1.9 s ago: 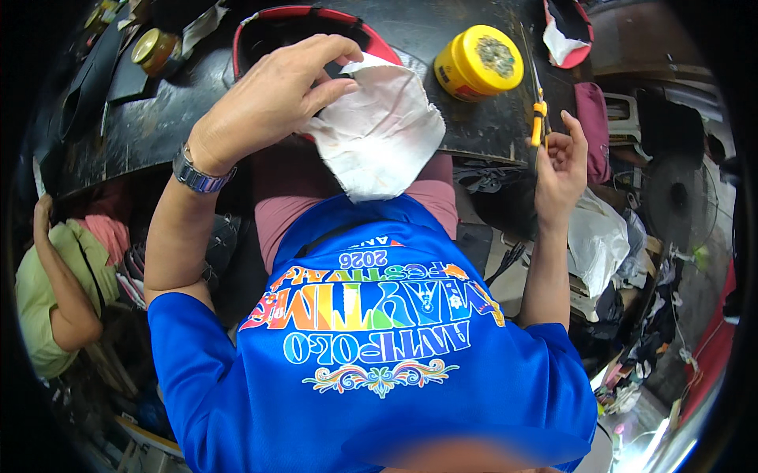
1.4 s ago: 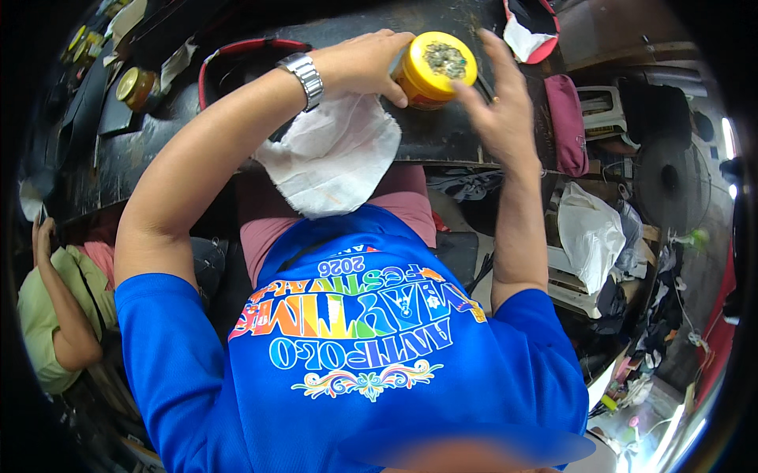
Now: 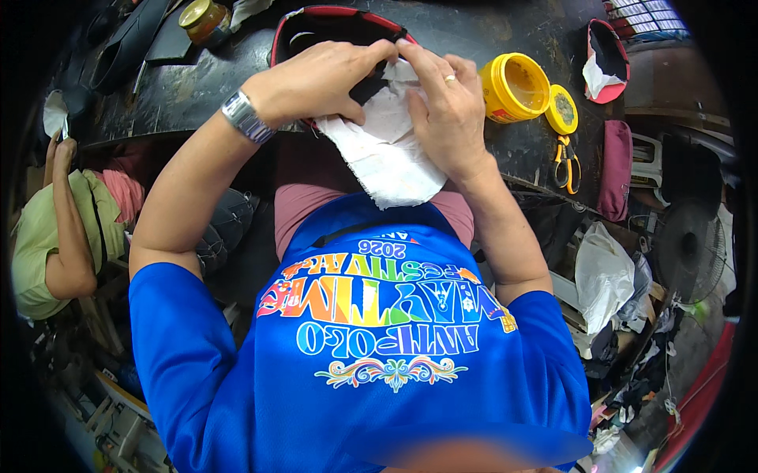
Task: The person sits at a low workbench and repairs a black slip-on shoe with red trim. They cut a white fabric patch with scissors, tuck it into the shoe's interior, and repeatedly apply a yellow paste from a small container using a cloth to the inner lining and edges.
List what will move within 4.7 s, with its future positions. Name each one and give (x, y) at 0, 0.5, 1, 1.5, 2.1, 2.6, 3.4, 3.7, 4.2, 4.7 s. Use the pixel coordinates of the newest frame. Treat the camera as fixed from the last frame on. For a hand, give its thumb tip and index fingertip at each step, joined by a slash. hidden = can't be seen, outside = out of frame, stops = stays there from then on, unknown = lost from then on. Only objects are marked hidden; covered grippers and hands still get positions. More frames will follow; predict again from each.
black and red shoe upper with white lining: (361, 89) (374, 90) (382, 90) (395, 91) (393, 89) (392, 90) (391, 90) (393, 83) (393, 77) (400, 48)
left hand: (357, 111)/(385, 60) (360, 109)/(404, 55) (358, 109)/(425, 47) (355, 108)/(427, 48) (358, 108)/(425, 43) (358, 105)/(425, 39) (362, 99)/(430, 34) (370, 87)/(442, 19) (328, 101)/(349, 93) (380, 102)/(388, 91)
right hand: (417, 85)/(401, 45) (431, 54)/(447, 16) (543, 63)/(533, 64) (541, 74)/(548, 81) (413, 73)/(414, 50) (408, 82)/(413, 54) (409, 74)/(421, 49) (465, 41)/(476, 12) (529, 80)/(534, 97) (519, 116)/(530, 101)

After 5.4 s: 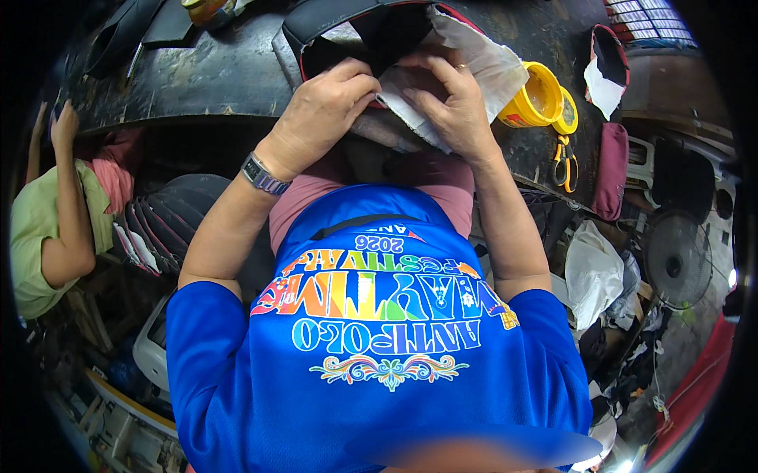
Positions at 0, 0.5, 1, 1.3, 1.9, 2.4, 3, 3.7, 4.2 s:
black and red shoe upper with white lining: (397, 50) (395, 59) (392, 66) (394, 57) (400, 65) (439, 51) (620, 82) (623, 64) (599, 77)
left hand: (372, 98)/(375, 88) (365, 113)/(371, 105) (336, 88)/(338, 72) (339, 87)/(349, 66) (307, 57)/(309, 31) (302, 46)/(302, 20) (325, 79)/(332, 66) (326, 89)/(327, 80) (344, 31)/(341, 23)
right hand: (408, 91)/(404, 62) (401, 105)/(397, 82) (395, 146)/(379, 127) (389, 112)/(400, 77) (395, 155)/(406, 114) (525, 74)/(568, 15) (617, 110)/(643, 126) (609, 80)/(639, 99) (593, 88)/(622, 97)

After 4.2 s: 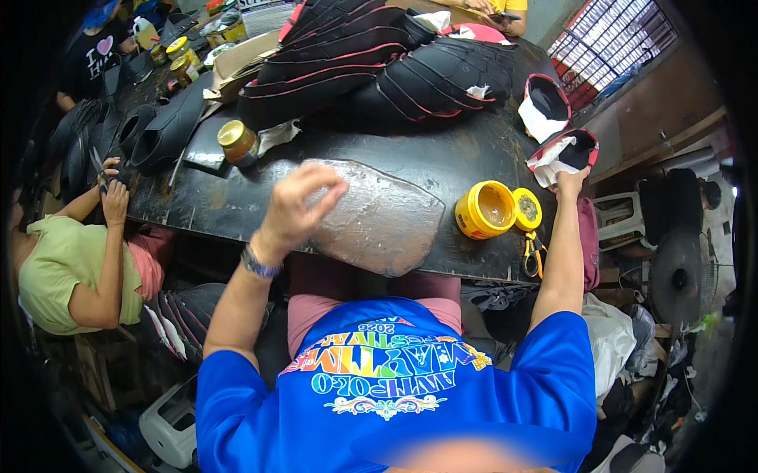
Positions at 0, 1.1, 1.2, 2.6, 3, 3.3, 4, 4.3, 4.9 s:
black and red shoe upper with white lining: hidden (395, 171) (388, 216) (369, 207) (368, 205) (381, 215) (394, 224) stops
left hand: (339, 186)/(337, 179) (331, 184)/(353, 178) (337, 233)/(357, 229) (343, 194)/(340, 184) (394, 243)/(397, 234) (381, 271)/(387, 264) (382, 251)/(398, 231) (392, 258)/(404, 242) (404, 236)/(423, 214)
right hand: (559, 170)/(587, 165) (506, 261)/(571, 240) (455, 243)/(467, 203) (410, 203)/(387, 158) (425, 183)/(446, 137) (416, 206)/(435, 148) (437, 207)/(454, 163) (433, 201)/(442, 163) (451, 255)/(478, 189)

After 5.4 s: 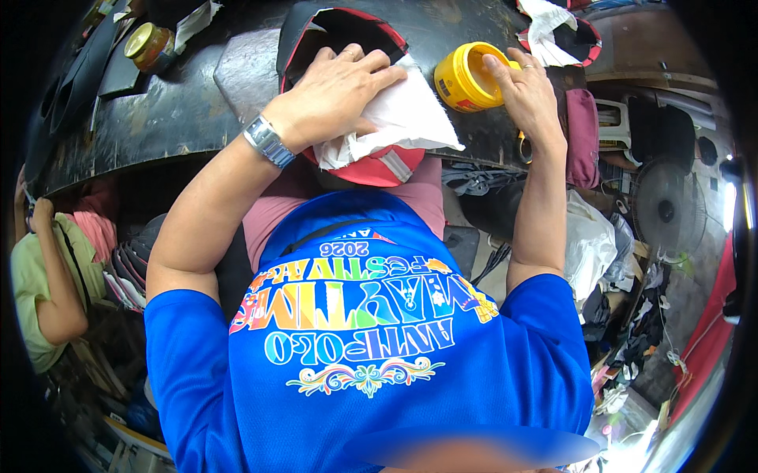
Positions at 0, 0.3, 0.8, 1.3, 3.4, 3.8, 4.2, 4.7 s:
black and red shoe upper with white lining: (359, 95) (357, 94) (357, 92) (357, 93) (358, 64) (356, 69) (357, 74) (357, 77)
left hand: (368, 123)/(400, 71) (369, 123)/(405, 61) (368, 124)/(402, 50) (368, 127)/(397, 45) (329, 118)/(345, 95) (336, 110)/(343, 99) (321, 125)/(332, 117) (311, 117)/(315, 107)
right hand: (485, 63)/(495, 67) (511, 63)/(514, 83) (398, 96)/(408, 63) (388, 98)/(402, 64) (375, 82)/(366, 50) (368, 103)/(367, 50) (364, 114)/(351, 89) (341, 141)/(328, 118)

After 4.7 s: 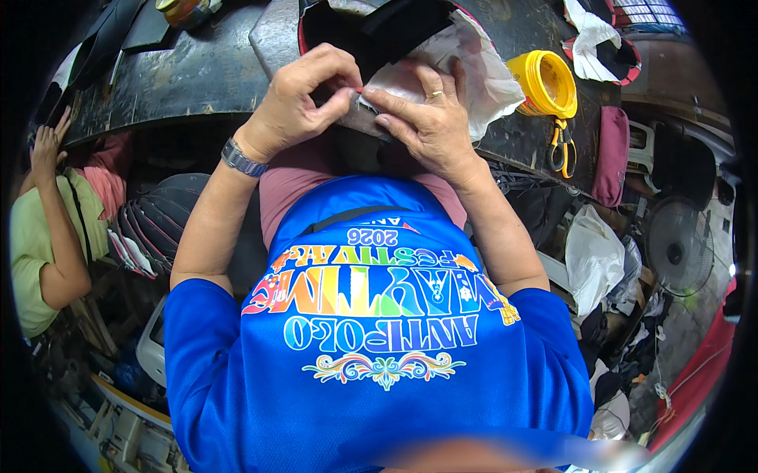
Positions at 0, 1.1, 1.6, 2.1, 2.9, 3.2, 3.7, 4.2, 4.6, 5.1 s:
black and red shoe upper with white lining: (405, 57) (397, 53) (592, 48) (598, 74) (614, 79) stops
left hand: (350, 90)/(356, 80) (321, 47)/(322, 26) (300, 59)/(291, 21) (313, 64)/(315, 41) (331, 69)/(334, 54) (335, 73)/(339, 60) (330, 72)/(335, 59) (372, 31)/(380, 8) (386, 36)/outside (414, 131)/(429, 126)
right hand: (376, 120)/(367, 94) (470, 66)/(521, 5) (616, 100)/(668, 78) (600, 105)/(633, 110) unknown

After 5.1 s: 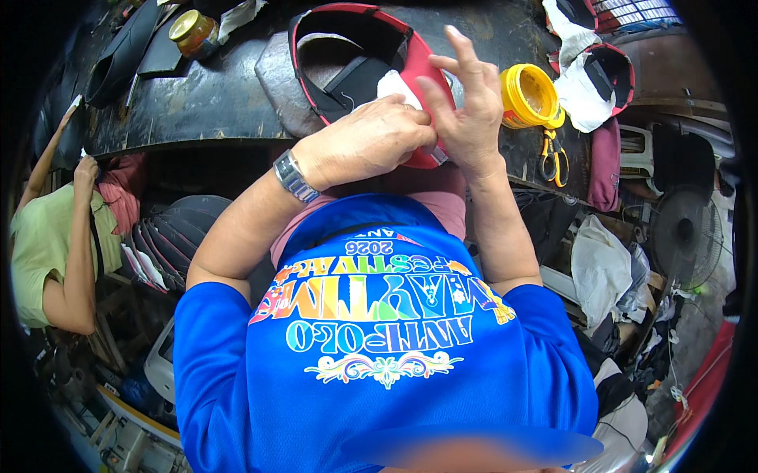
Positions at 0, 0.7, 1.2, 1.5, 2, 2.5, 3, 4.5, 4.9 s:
black and red shoe upper with white lining: (373, 80) (377, 89) (371, 95) (372, 93) (375, 101) stops
left hand: (406, 152)/(420, 146) (358, 123)/(372, 101) (363, 136)/(367, 121) (386, 96)/(389, 87) (387, 100)/(405, 61) (388, 100)/(409, 76) (383, 102)/(417, 67) (388, 97)/(418, 52) (386, 98)/(415, 52)
right hand: (428, 81)/(452, 32) (418, 87)/(436, 31) (419, 110)/(427, 44) (414, 92)/(419, 47) (430, 76)/(453, 34) (428, 70)/(442, 29) (544, 74)/(544, 84) (410, 111)/(415, 78) (412, 107)/(411, 78)

